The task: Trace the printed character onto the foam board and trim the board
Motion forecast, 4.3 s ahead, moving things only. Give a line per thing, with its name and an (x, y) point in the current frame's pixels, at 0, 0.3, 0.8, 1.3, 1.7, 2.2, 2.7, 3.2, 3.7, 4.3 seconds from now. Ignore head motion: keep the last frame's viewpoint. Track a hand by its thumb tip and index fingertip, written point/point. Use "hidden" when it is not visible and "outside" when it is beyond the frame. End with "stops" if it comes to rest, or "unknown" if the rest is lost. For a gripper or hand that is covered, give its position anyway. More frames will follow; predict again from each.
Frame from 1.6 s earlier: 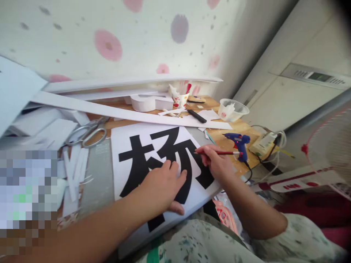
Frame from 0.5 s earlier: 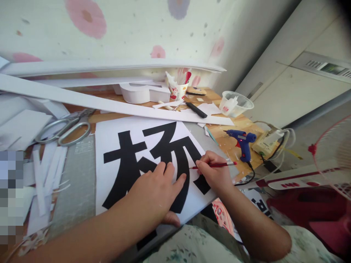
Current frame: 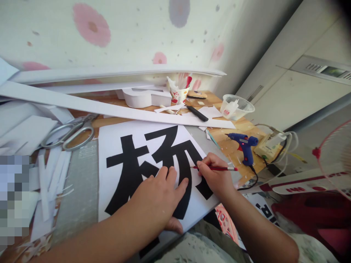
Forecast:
red pen: (214, 168) (213, 165) (210, 159) (209, 158) (208, 158) (206, 152) (206, 151) (203, 147) stops
right hand: (199, 161)/(203, 170) (197, 160)/(203, 168) (197, 154)/(202, 163) (197, 154)/(202, 162) (196, 153)/(202, 162) (194, 148)/(200, 155) (194, 149)/(200, 155) (192, 145)/(197, 151) stops

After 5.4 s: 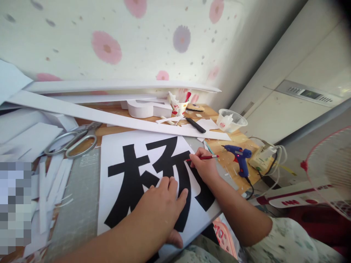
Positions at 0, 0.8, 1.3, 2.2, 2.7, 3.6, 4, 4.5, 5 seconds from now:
red pen: (202, 158) (214, 168) (217, 192) (219, 205) (222, 217) (223, 239) (224, 250) (223, 258) (224, 248)
left hand: (179, 252)/(186, 191) (181, 244)/(186, 190) (181, 242)/(186, 190) (181, 241)/(191, 197) (183, 241)/(192, 196) (183, 240)/(191, 196) (182, 252)/(191, 197) stops
right hand: (191, 155)/(196, 161) (199, 164)/(206, 169) (202, 184)/(207, 195) (200, 198)/(210, 211) (200, 203)/(209, 219) (200, 220)/(212, 239) (201, 229)/(213, 250) (199, 237)/(210, 258) (199, 231)/(210, 250)

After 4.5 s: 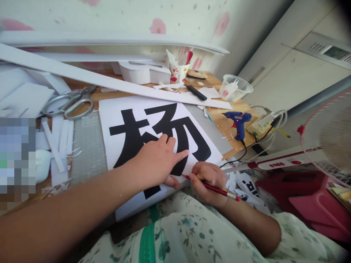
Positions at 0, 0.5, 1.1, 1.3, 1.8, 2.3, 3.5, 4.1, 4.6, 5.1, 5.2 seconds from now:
red pen: (211, 187) (212, 182) (217, 162) (221, 132) (202, 121) (203, 123) (207, 130) (210, 133) (212, 133) (213, 137) (214, 141)
right hand: (192, 176)/(200, 188) (193, 172)/(201, 184) (202, 156)/(205, 162) (201, 129)/(207, 132) (191, 119)/(196, 124) (192, 121)/(197, 126) (196, 128)/(201, 132) (198, 130)/(204, 135) (199, 132)/(205, 136) (200, 135)/(206, 140) (200, 136)/(206, 142)

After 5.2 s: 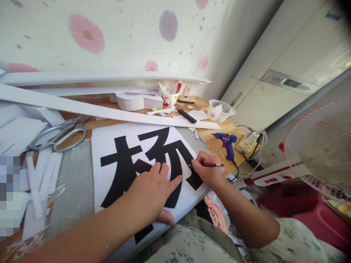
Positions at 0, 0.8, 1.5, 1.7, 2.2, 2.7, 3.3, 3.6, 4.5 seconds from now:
red pen: (207, 165) (209, 166) (210, 166) (210, 166) (211, 167) (211, 167) (212, 174) stops
right hand: (194, 161)/(200, 167) (197, 161)/(202, 169) (198, 162)/(203, 169) (197, 163)/(203, 170) (198, 164)/(204, 170) (198, 164)/(205, 171) (196, 168)/(204, 176) (193, 171)/(201, 180) (196, 171)/(204, 180)

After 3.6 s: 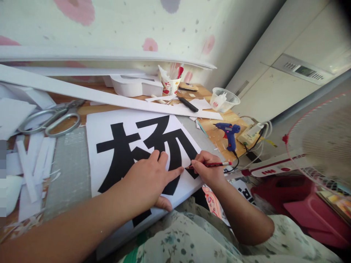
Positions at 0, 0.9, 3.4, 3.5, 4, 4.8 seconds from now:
left hand: (168, 211)/(183, 168) (169, 210)/(182, 168) (179, 189)/(183, 173) (179, 190)/(183, 173) (180, 191)/(183, 173) (172, 193)/(182, 167)

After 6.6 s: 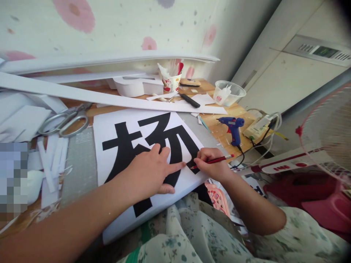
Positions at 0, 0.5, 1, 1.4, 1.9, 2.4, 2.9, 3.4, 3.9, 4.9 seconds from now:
red pen: (212, 161) (215, 161) (214, 160) (216, 160) (215, 161) (216, 161) (223, 166) (221, 168) (223, 167) (227, 164)
right hand: (195, 159)/(207, 166) (197, 161)/(210, 169) (196, 160)/(208, 167) (198, 161)/(211, 168) (197, 161)/(211, 168) (197, 162)/(212, 168) (205, 160)/(215, 166) (202, 163)/(214, 173) (204, 162)/(216, 171) (209, 159)/(220, 167)

